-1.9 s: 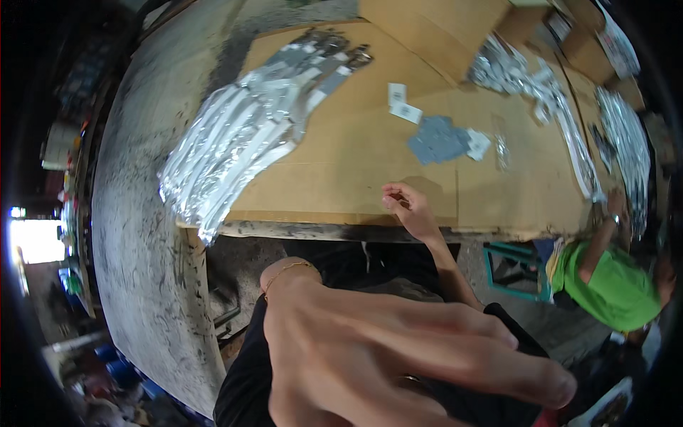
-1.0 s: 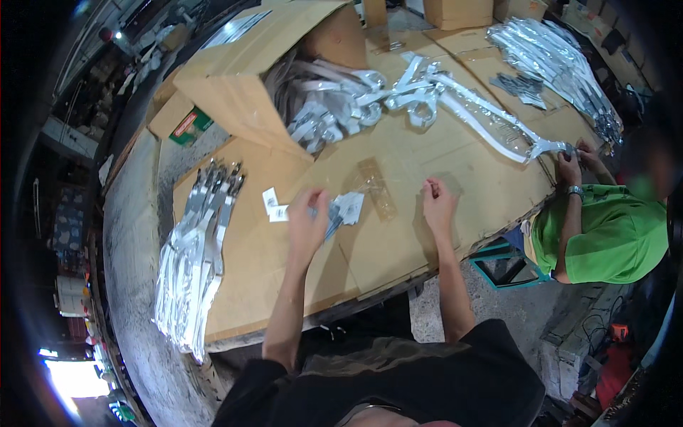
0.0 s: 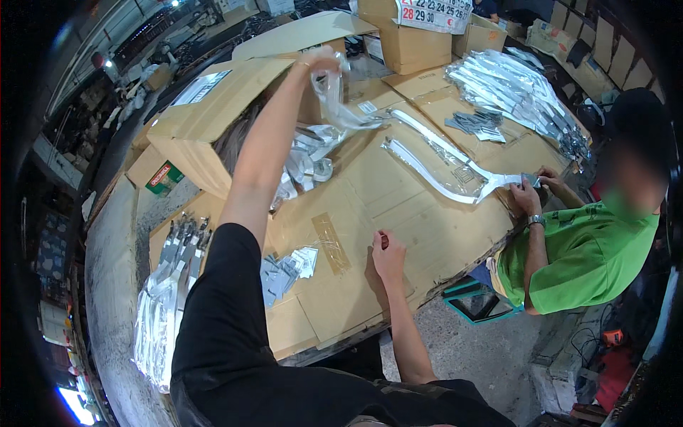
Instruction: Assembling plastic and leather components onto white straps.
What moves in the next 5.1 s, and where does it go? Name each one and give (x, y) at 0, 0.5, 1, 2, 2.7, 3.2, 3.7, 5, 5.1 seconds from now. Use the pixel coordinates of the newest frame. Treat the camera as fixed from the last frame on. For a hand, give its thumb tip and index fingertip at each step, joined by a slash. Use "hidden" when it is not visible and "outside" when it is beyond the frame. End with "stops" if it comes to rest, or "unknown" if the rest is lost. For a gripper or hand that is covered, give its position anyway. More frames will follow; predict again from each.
white suspenders with black hook in clear sleeve: (335, 98) (227, 208) (138, 363) (167, 394) (150, 390) (165, 400) (172, 403) (168, 391) (177, 385)
right hand: (378, 235)/(380, 233) (387, 233)/(389, 232) (432, 226)/(434, 222) (130, 353)/(111, 315) (139, 360)/(120, 333) (112, 336)/(113, 327) (129, 345)/(127, 334) (122, 322)/(127, 317) (134, 306)/(139, 304)

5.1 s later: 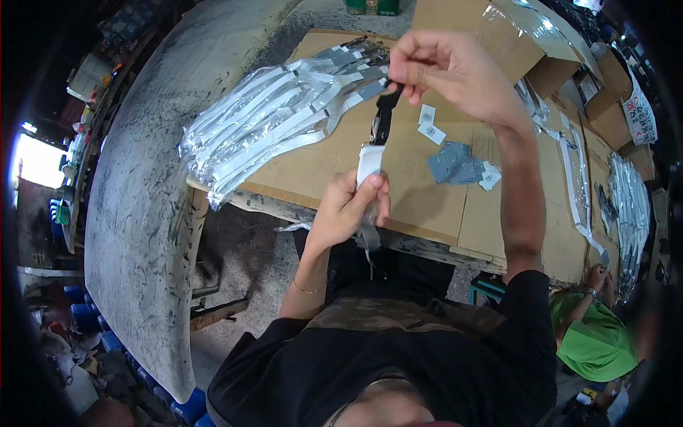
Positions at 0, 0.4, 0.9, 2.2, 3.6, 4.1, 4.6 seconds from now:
white suspenders with black hook in clear sleeve: (367, 219) (330, 216) (340, 214) (368, 245) (360, 246) stops
small white printed label: (427, 114) (427, 119) (434, 107) hidden (385, 254) (390, 248) (395, 243)
left hand: (379, 175)/(387, 179) (331, 190)/(344, 190) (338, 190)/(354, 196) (372, 201)/(370, 197) (367, 214)/(363, 196) (363, 215)/(365, 193) (373, 218)/(379, 190)
right hand: (393, 71)/(393, 75) (434, 112)/(427, 107) (432, 91)/(430, 91) (384, 220)/(409, 235) (381, 226)/(378, 198) (383, 222)/(381, 200) (384, 215)/(377, 193)

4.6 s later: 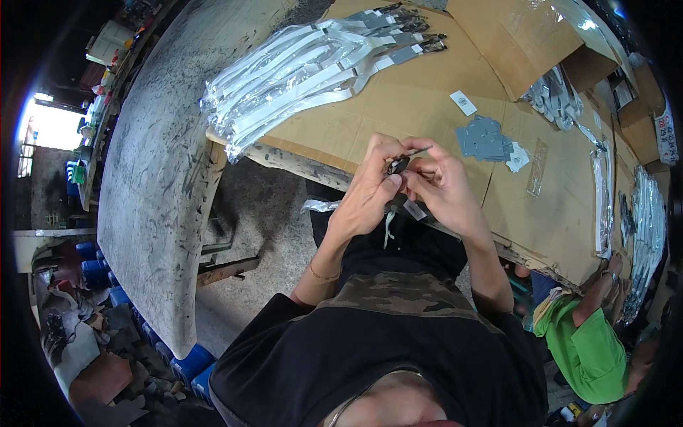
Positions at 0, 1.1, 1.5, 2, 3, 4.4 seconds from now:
white suspenders with black hook in clear sleeve: (380, 203) (391, 200) (397, 198) (411, 217) (415, 208) (416, 210)
small white printed label: (414, 209) (437, 180) (447, 145) hidden hidden hidden
gray card hang tag: hidden hidden hidden (479, 167) (468, 155) (465, 161)
left hand: (393, 178)/(403, 150) (406, 172)/(415, 168) (413, 169)/(428, 153) (456, 176)/(462, 163) (443, 162)/(448, 160) (432, 157)/(448, 174)
right hand: (405, 177)/(400, 153) (435, 132)/(429, 126) (498, 69)/(481, 74) (523, 57)/(503, 49) (474, 160)/(471, 148) (460, 176)/(462, 170)

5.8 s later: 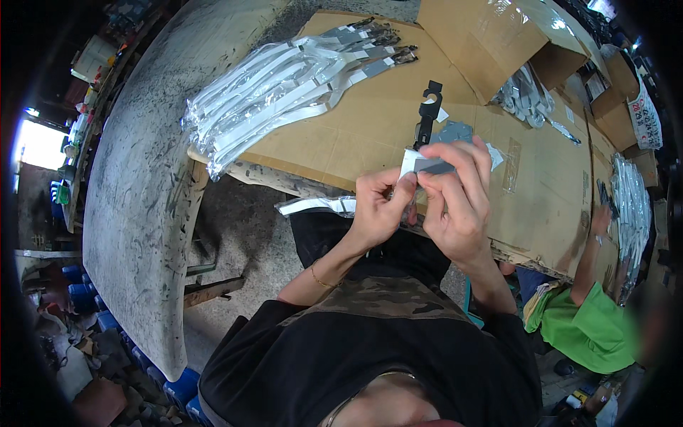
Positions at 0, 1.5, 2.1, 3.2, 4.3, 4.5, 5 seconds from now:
white suspenders with black hook in clear sleeve: (401, 211) (391, 216) (387, 214) (375, 212) (372, 212) (371, 213) (358, 196)
gray card hang tag: (432, 168) (421, 161) (415, 159) (419, 160) (411, 139) (402, 137) (387, 122)
left hand: (411, 174)/(422, 192) (408, 165)/(420, 171) (406, 159)/(415, 179) (411, 182)/(411, 184) (404, 177)/(409, 175) (405, 175)/(408, 172) (392, 157)/(393, 150)
right hand: (430, 184)/(432, 179) (431, 170)/(437, 162) (423, 167)/(427, 161) (427, 139)/(427, 134) (435, 120)/(430, 127) (428, 114)/(424, 120) (409, 97)/(408, 105)

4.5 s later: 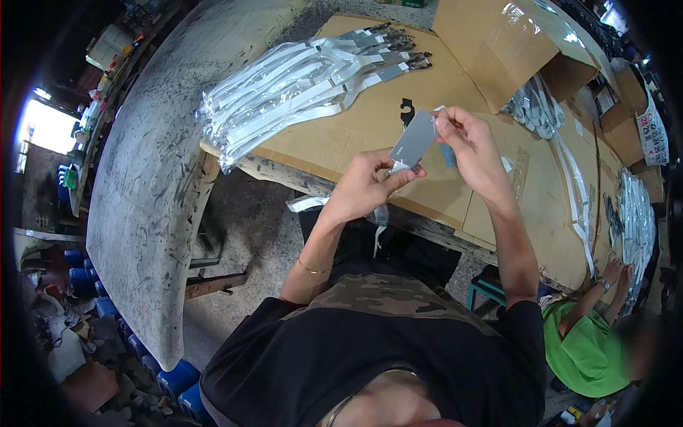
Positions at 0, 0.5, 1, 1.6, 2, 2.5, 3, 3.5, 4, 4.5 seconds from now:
white suspenders with black hook in clear sleeve: (380, 211) (368, 194) (353, 190) (355, 192) (335, 178) (325, 171) (323, 172) (323, 173) (329, 180) (325, 167)
small white printed label: (439, 110) hidden hidden hidden hidden hidden (386, 115) (384, 116) (393, 119) (393, 119)
gray card hang tag: (413, 139) (400, 123) (375, 124) (375, 113) (376, 96) (379, 100) (382, 114) (371, 124) (351, 122) (340, 98)
left hand: (415, 176)/(418, 174) (403, 158)/(404, 151) (384, 146)/(376, 143) (376, 164)/(372, 130) (371, 179)/(364, 147) (360, 163)/(355, 139) (362, 159)/(351, 134) (366, 155)/(353, 135) (351, 138)/(350, 134) (344, 115)/(343, 102)
right hand: (440, 118)/(435, 124) (422, 100)/(421, 107) (403, 108)/(409, 103) (369, 102)/(388, 97) (371, 79)/(394, 86) (377, 81)/(392, 87) (381, 101)/(391, 99) (369, 116)/(379, 108) (345, 106)/(339, 81) (350, 73)/(345, 67)

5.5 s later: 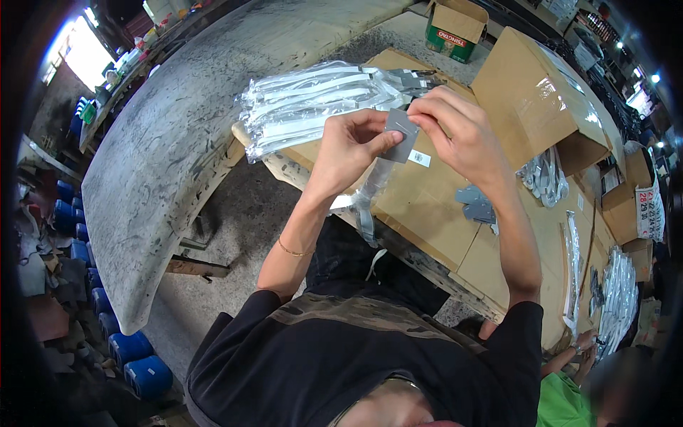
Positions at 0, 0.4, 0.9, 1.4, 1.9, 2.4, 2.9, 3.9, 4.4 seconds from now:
white suspenders with black hook in clear sleeve: (368, 187) (369, 181) (367, 174) (391, 152) (403, 151) (427, 125) (400, 123) (463, 106) (458, 103)
gray card hang tag: (397, 136) (391, 134) (396, 116) (397, 81) (411, 62) (470, 11) (441, 22) outside outside
left hand: (401, 137)/(400, 123) (397, 111)/(396, 102) (397, 95)/(394, 85) (395, 45)/(419, 54) outside/(423, 32) (488, 66)/(477, 57) outside outside outside
right hand: (416, 121)/(419, 112) (406, 128)/(410, 110) (412, 82)/(416, 80) (416, 19)/(415, 25) (433, 6)/(436, 4) outside outside unknown

